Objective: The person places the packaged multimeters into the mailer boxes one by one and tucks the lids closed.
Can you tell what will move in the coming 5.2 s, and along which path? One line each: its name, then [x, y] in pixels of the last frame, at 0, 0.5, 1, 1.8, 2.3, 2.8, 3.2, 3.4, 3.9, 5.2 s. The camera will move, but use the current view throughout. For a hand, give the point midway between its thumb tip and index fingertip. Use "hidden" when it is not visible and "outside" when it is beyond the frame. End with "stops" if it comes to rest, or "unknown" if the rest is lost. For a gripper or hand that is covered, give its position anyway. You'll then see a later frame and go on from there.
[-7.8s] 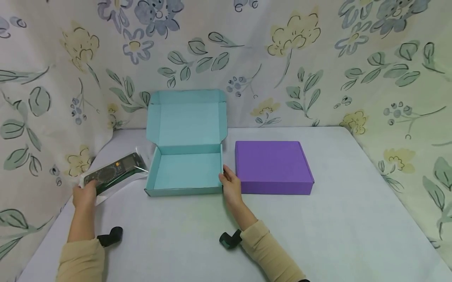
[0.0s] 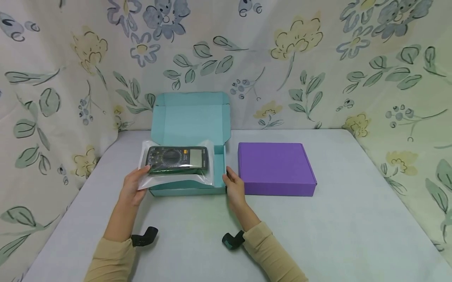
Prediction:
multimeter in clear plastic bag: [177, 161] [184, 161] [188, 162] [192, 164] [193, 164] [192, 166] [192, 166] [193, 166] [193, 168] [191, 170]
left hand: [148, 164] [155, 163] [160, 164] [164, 165] [166, 163] [166, 167] [164, 169] [164, 168] [164, 164] [134, 136]

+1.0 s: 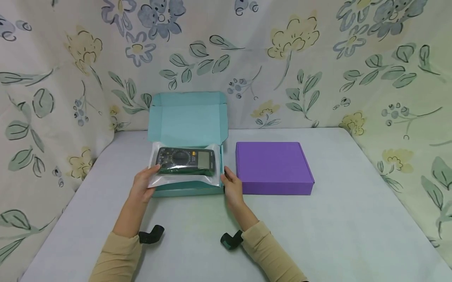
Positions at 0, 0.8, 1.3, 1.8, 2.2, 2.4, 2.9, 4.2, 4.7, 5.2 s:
left hand: [157, 165] [161, 166] [163, 164] [163, 168] [161, 169] [161, 169] [161, 165] [131, 136] [138, 134] [140, 132]

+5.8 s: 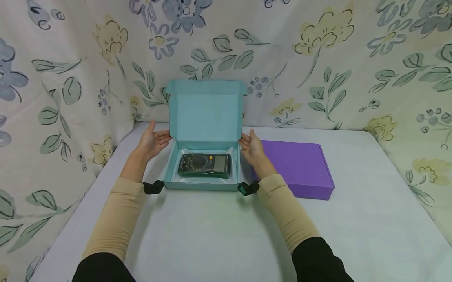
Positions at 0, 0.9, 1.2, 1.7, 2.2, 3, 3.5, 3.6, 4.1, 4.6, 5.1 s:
left hand: [160, 125] [159, 135] [167, 136] [163, 134] [159, 137] [159, 138] [164, 147] [165, 148] [161, 155] [163, 161] [163, 165]
right hand: [246, 132] [244, 137] [239, 138] [240, 135] [239, 140] [243, 145] [241, 144] [241, 145] [241, 153] [240, 158] [240, 162]

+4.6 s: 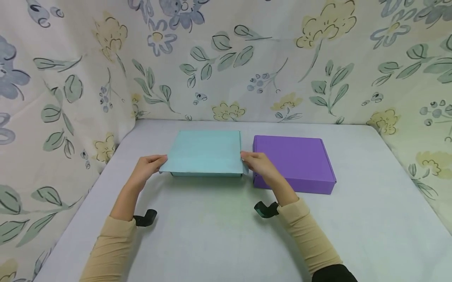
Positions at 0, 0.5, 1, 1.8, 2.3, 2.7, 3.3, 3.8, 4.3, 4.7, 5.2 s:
left hand: [165, 157] [164, 161] [164, 169] [167, 174] [168, 175] [169, 172] [167, 168] stops
right hand: [241, 154] [241, 158] [241, 164] [237, 174] [238, 175] [238, 174] [240, 167] stops

